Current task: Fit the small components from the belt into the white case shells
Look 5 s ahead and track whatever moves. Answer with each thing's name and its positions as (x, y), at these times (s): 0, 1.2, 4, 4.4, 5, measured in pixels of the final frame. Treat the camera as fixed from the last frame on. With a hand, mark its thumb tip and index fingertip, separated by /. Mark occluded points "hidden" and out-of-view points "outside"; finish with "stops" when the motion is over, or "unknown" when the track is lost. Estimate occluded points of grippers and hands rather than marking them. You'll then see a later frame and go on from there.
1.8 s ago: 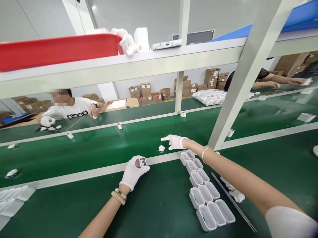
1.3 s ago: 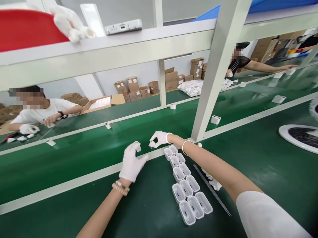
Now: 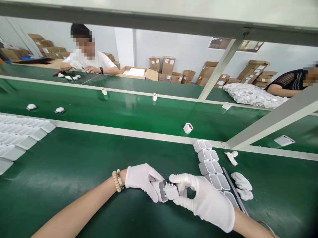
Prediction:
white case shell: (160, 191) (160, 191) (194, 129) stops
white case shell: hidden hidden (193, 188) (155, 164) (156, 166)
small white circuit component: (60, 110) (60, 110) (60, 110) (60, 110) (112, 121)
left hand: (158, 214)/(165, 195) (159, 217)/(166, 196) (198, 205)/(187, 193) (156, 177)/(155, 165) (158, 181)/(158, 166)
right hand: (173, 202)/(167, 184) (170, 205)/(163, 193) unknown

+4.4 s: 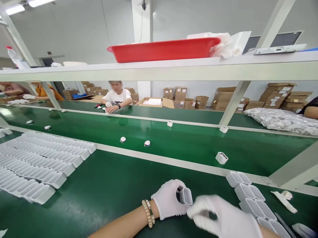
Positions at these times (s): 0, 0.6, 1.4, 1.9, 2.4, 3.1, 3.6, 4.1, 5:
white case shell: (186, 196) (186, 200) (190, 199) (192, 198) (191, 198) (193, 195) (204, 206) (205, 210) (208, 210)
small white circuit component: (147, 143) (154, 146) (201, 204) (202, 204) (199, 204) (194, 198) (202, 209) (197, 215) (198, 213)
left hand: (189, 213)/(185, 197) (193, 218)/(190, 198) (192, 214)/(194, 197) (191, 212)/(194, 199) (190, 212)/(194, 203) (189, 212)/(190, 197) (199, 228)/(200, 211) (193, 224)/(207, 217) (212, 230)/(209, 231)

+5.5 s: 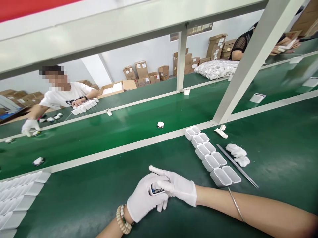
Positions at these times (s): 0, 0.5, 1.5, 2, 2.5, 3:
white case shell: (157, 189) (152, 181) (172, 120) stops
white case shell: hidden hidden (188, 133) (178, 143) (165, 174) (165, 177)
small white circuit component: (157, 189) (153, 180) hidden hidden hidden hidden
small white circuit component: (160, 124) (160, 124) (179, 119) (184, 119) (177, 170) (175, 174)
left hand: (170, 196)/(171, 186) (163, 185)/(161, 173) (180, 138)/(179, 130) (181, 144)/(176, 145) (169, 180)/(168, 166) (172, 182)/(172, 168)
right hand: (156, 184)/(149, 170) (171, 148)/(168, 145) (175, 117)/(175, 118) (184, 127)/(184, 118) (182, 177)/(175, 167) (181, 182)/(175, 176)

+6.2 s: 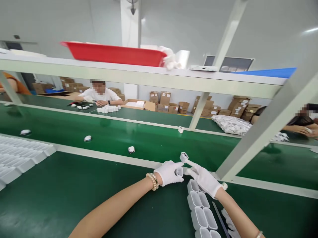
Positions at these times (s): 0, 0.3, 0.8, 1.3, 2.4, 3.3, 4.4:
white case shell: (179, 172) (149, 186) (145, 185) (141, 180) (140, 185) (137, 183) (184, 153)
white case shell: hidden hidden hidden hidden (185, 182) (185, 182) (192, 183)
small white circuit component: (131, 149) (131, 149) (131, 151) (137, 150) (137, 178) (139, 181) hidden
left hand: (184, 184)/(183, 168) (154, 198)/(156, 175) (150, 200)/(151, 181) (146, 191)/(147, 174) (148, 198)/(149, 181) (147, 199)/(148, 184) (183, 191)/(187, 186)
right hand: (188, 168)/(183, 162) (159, 160)/(157, 154) (139, 156)/(139, 151) (145, 152)/(146, 151) (152, 193)/(153, 198) (148, 210)/(148, 200) (185, 172)/(187, 173)

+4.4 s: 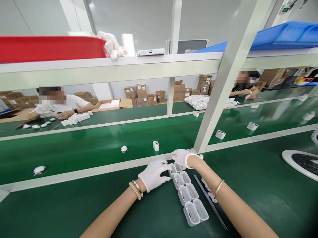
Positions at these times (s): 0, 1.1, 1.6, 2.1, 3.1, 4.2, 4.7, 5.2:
white case shell: (172, 170) (112, 198) (103, 199) (94, 201) (72, 203) (149, 152) (135, 159) (135, 159)
white case shell: (178, 166) (178, 166) (178, 166) (178, 166) (178, 166) (168, 170) (157, 168) (128, 189)
small white circuit component: (124, 149) (149, 156) (154, 187) (155, 190) (155, 193) (155, 150) hidden hidden
small white circuit component: (39, 170) (39, 170) (39, 170) (39, 170) (39, 170) (39, 170) (39, 170) (120, 159)
left hand: (170, 178)/(172, 172) (134, 203)/(136, 185) (136, 200)/(135, 186) (136, 200)/(135, 187) (133, 201)/(135, 189) (156, 152)/(156, 149) (156, 187)/(157, 164) (136, 197)/(134, 183)
right hand: (169, 159)/(171, 159) (136, 165)/(138, 158) (146, 197)/(142, 185) (144, 199)/(141, 189) (141, 204)/(140, 205) (162, 167)/(166, 160) (157, 165)/(158, 152) (131, 159)/(125, 154)

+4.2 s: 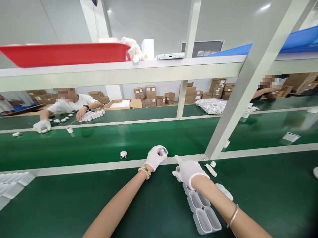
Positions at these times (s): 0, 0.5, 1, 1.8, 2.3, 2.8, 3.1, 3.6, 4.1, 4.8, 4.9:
white case shell: (162, 152) (153, 157) stops
white case shell: (178, 173) (167, 169) (139, 185) (142, 191) (141, 192) (141, 192) (141, 193) (141, 193) (140, 193) stops
small white circuit component: (123, 154) (123, 154) (132, 156) (132, 187) (133, 192) (131, 192) (131, 193) (130, 192) (129, 191) (132, 189) (132, 189)
left hand: (166, 154)/(166, 150) (165, 188)/(167, 165) (145, 195)/(143, 181) (148, 203)/(144, 178) (148, 202)/(143, 182) (149, 202)/(144, 183) (149, 203)/(145, 183) (149, 203)/(145, 184) (149, 202)/(145, 184) (145, 203)/(143, 184) (145, 202)/(142, 184)
right hand: (172, 169)/(176, 162) (167, 167)/(168, 153) (141, 157)/(135, 152) (151, 192)/(152, 187) (148, 200)/(152, 197) (149, 199)/(150, 200) (149, 198)/(149, 200) (146, 199)/(149, 200) (145, 199)/(147, 198) (146, 208)/(143, 189) (146, 210)/(145, 196)

